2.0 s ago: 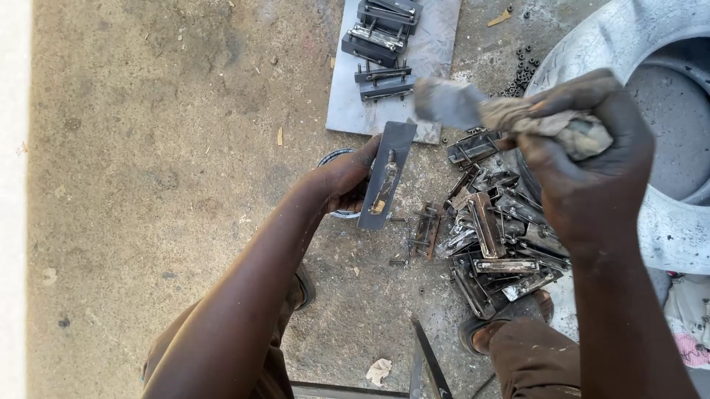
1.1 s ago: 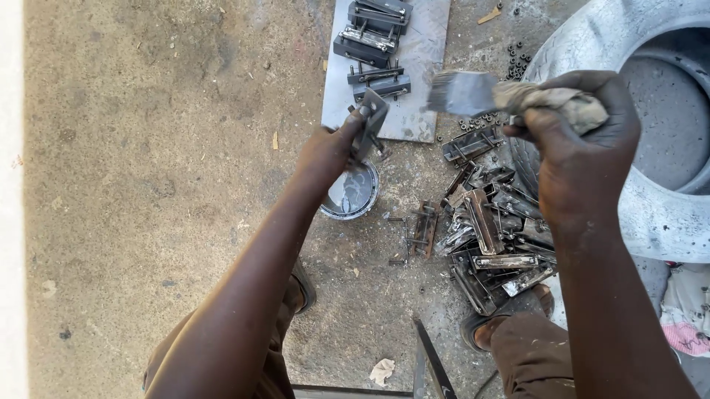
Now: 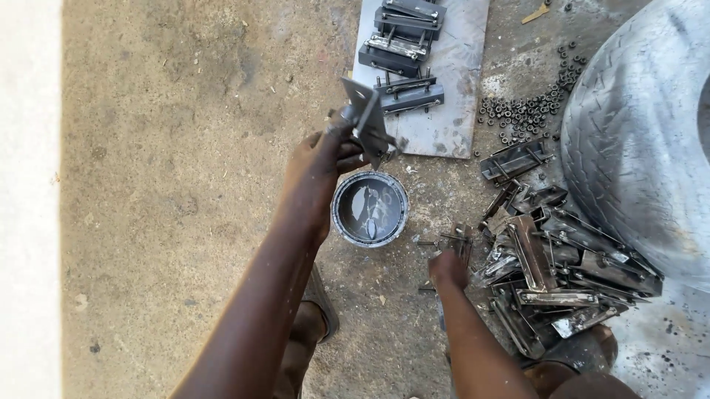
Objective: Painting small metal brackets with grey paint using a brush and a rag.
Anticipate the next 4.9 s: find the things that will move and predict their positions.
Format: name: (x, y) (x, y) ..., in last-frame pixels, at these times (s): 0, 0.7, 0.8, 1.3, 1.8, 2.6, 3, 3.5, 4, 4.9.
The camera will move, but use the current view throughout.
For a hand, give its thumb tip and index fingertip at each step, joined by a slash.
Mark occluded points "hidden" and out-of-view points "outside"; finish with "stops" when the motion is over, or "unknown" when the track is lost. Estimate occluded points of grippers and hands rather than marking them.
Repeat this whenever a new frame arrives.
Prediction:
paintbrush with rag-wrapped handle: (446, 294) (431, 296) (429, 296) (418, 298) (418, 301) (431, 297) (428, 303) (554, 218) (593, 230) (589, 237)
grey painted angle bracket: (367, 120) (363, 126) (366, 127) (360, 125) (362, 124) (363, 124) (377, 131) (437, 142) (444, 141) (475, 172)
metal strip with two bolts: (429, 264) (429, 264) (429, 264) (426, 260) (424, 269) (424, 273) (425, 270) (526, 162) (580, 142) (544, 158)
left hand: (355, 108)/(360, 134) (338, 111)/(370, 131) (334, 114)/(371, 131) (332, 116)/(364, 133) (326, 115)/(370, 128) (325, 117)/(377, 135) (349, 118)/(380, 130) (432, 208)/(413, 98) (423, 204)/(404, 86) (454, 229)/(450, 113)
right hand: (437, 263)/(438, 267) (443, 264)/(446, 267) (433, 264)/(436, 268) (414, 269)/(418, 274) (416, 274)/(430, 267) (421, 287)/(430, 289) (420, 279)/(426, 281) (534, 177)/(542, 163) (598, 158)/(567, 136) (568, 167)/(533, 151)

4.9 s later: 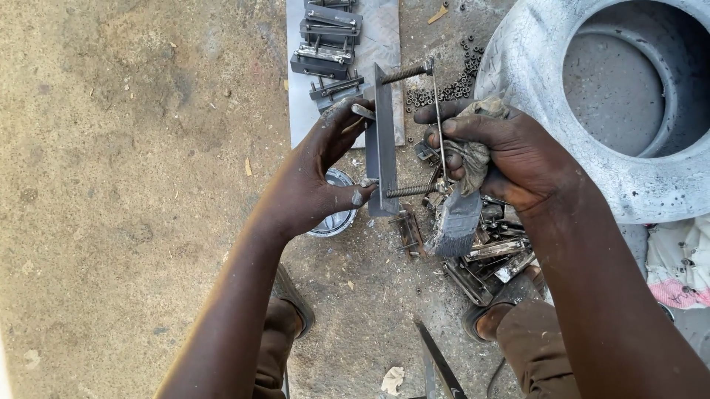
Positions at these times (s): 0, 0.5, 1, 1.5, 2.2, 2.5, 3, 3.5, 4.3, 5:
paintbrush with rag-wrapped handle: (469, 177) (466, 177) (465, 175) (477, 180) (473, 175) (468, 176) (466, 177) (459, 179) (457, 190) (437, 196)
grey painted angle bracket: (382, 142) (378, 142) (377, 139) (383, 146) (380, 141) (376, 138) (373, 135) (377, 139) (369, 158) (371, 161)
metal strip with two bolts: (438, 127) (420, 125) (416, 118) (432, 122) (444, 113) (437, 115) (432, 114) (424, 121) (406, 148) (406, 148)
left hand: (374, 188)/(356, 100) (373, 189)/(355, 102) (371, 184)/(353, 101) (380, 191)/(364, 109) (376, 186)/(353, 101) (374, 182)/(350, 99) (370, 180)/(345, 94) (375, 184)/(348, 100) (365, 202)/(349, 116) (370, 201)/(355, 120)
right hand: (444, 128)/(424, 122) (427, 132)/(418, 111) (423, 136)/(418, 108) (433, 140)/(419, 126) (444, 129)/(423, 115) (437, 133)/(415, 116) (431, 132)/(409, 115) (422, 139)/(402, 122) (403, 161)/(397, 125) (411, 152)/(411, 140)

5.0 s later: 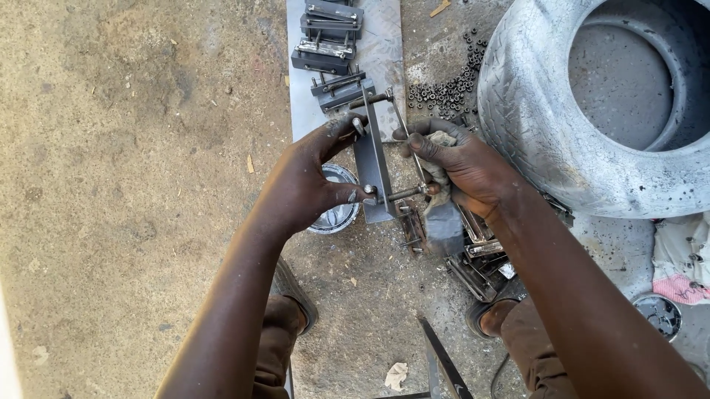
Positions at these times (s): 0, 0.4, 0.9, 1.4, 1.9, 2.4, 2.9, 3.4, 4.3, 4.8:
paintbrush with rag-wrapped handle: (439, 191) (440, 201) (465, 208) (448, 175) (448, 169) (448, 158) (390, 126) (435, 112) (459, 144) (465, 258)
grey painted angle bracket: (373, 156) (390, 168) (407, 163) (405, 159) (405, 159) (400, 151) (348, 116) (351, 98) stops
metal strip with two bolts: (408, 142) (401, 172) (414, 174) hidden hidden hidden (347, 131) (354, 113) stops
rusty angle bracket: (433, 137) (433, 137) (433, 137) (433, 137) (433, 137) (433, 137) (433, 137) (435, 139) (440, 143) (417, 245)
left hand: (371, 196)/(356, 114) (377, 183)/(373, 156) (297, 117)/(291, 118) (326, 124)/(315, 122) (328, 119)/(319, 115) (392, 181)/(378, 174) (397, 178)/(385, 187) (376, 181)/(354, 170) (375, 182)/(367, 174) (412, 208)/(434, 234)
right hand: (413, 146)/(413, 133) (403, 189)/(404, 177) (445, 174)/(457, 170) (412, 175)/(404, 159) (419, 170)/(402, 148) (403, 173)/(404, 147) (358, 125)/(348, 111) (403, 109)/(400, 99) (439, 146)/(435, 131) (444, 204)/(443, 185)

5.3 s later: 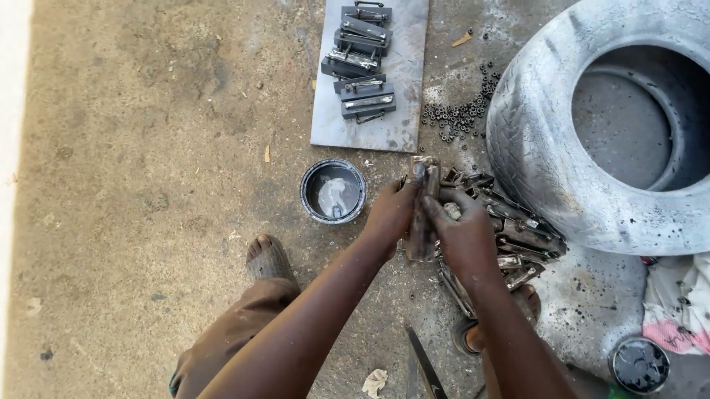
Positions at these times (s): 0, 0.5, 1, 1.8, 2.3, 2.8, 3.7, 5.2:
paintbrush with rag-wrapped handle: (453, 227) (447, 253) (464, 238) (439, 248) (452, 237) (461, 229) (407, 202) (350, 189)
rusty angle bracket: (423, 211) (421, 199) (407, 196) (370, 166) (416, 201) (443, 172) (301, 101) (233, 76)
metal strip with two bolts: (434, 218) (432, 211) (458, 183) (406, 214) hidden hidden (385, 210) (385, 210)
left hand: (422, 177)/(411, 193) (436, 201)/(430, 193) (395, 175)/(397, 167) (362, 153)/(371, 156) (417, 185)/(423, 187) (422, 180)/(421, 179) (304, 118)/(312, 120) (230, 82)/(250, 80)
right hand: (421, 199)/(426, 198) (447, 218)/(448, 203) (433, 190)/(442, 190) (400, 236)/(415, 227) (445, 185)/(452, 180) (471, 170)/(474, 171) (402, 200)/(404, 202) (336, 181)/(337, 190)

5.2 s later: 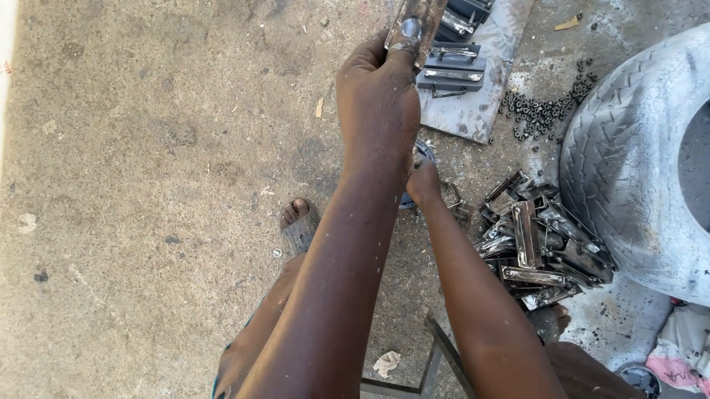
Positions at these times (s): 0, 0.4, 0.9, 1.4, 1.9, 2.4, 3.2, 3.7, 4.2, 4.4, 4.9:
paintbrush with rag-wrapped handle: (419, 172) (406, 171) (435, 164) (441, 176) (446, 188) (434, 174) (647, 157) (645, 147) (650, 150) (646, 149) outside
rusty angle bracket: (417, 22) (412, 21) (422, 16) (421, 21) (428, 18) outside (523, 123) (557, 143) (559, 138) (552, 139) (564, 133)
left hand: (406, 30)/(428, 33) (403, 26)/(422, 29) (412, 33)/(432, 44) (412, 28)/(429, 26) (415, 28)/(438, 32) (432, 46)/(431, 37) (500, 129)/(491, 120) (527, 130)/(518, 131) (523, 124)/(519, 127) (518, 122)/(517, 128) (505, 119)/(509, 131)
right hand: (405, 159)/(405, 170) (400, 172)/(392, 178) (428, 156)/(424, 170) (418, 169)/(416, 171) (446, 181)/(442, 192) (435, 174)/(437, 180) (655, 155)/(651, 156) (647, 145)/(630, 143) (651, 144)/(647, 150) (644, 142)/(645, 143) outside

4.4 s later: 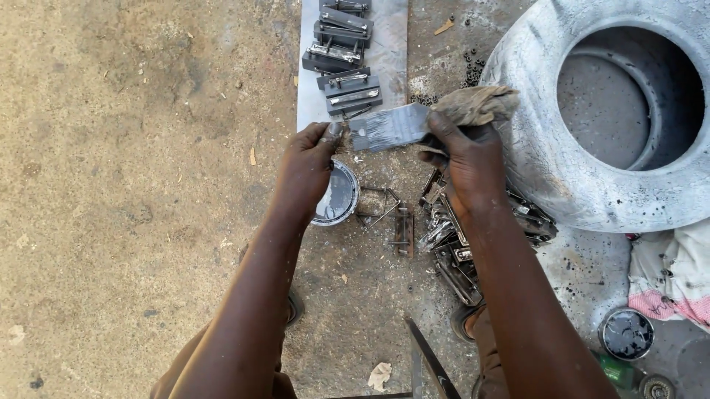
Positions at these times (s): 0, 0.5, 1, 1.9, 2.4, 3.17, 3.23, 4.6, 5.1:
paintbrush with rag-wrapped handle: (438, 119) (488, 96) (488, 103) (427, 120) (524, 98) (489, 110) (475, 115) (528, 100) (469, 126)
rusty angle bracket: (377, 131) (383, 124) (377, 122) (382, 131) (389, 129) (358, 105) (367, 102) (405, 129) (395, 131)
left hand: (341, 126)/(350, 130) (331, 127)/(342, 135) (328, 120)/(339, 129) (351, 131)/(358, 130) (347, 129)/(350, 152) (338, 132)/(336, 143) (342, 132)/(342, 143) (369, 158)/(376, 161) (360, 151)/(359, 159)
right hand: (429, 114)/(441, 113) (475, 93)/(491, 93) (477, 99)/(492, 96) (404, 131)/(430, 105) (508, 94)/(524, 89) (483, 109)/(486, 96) (472, 118)/(473, 101) (503, 97)/(511, 94) (446, 130)/(458, 120)

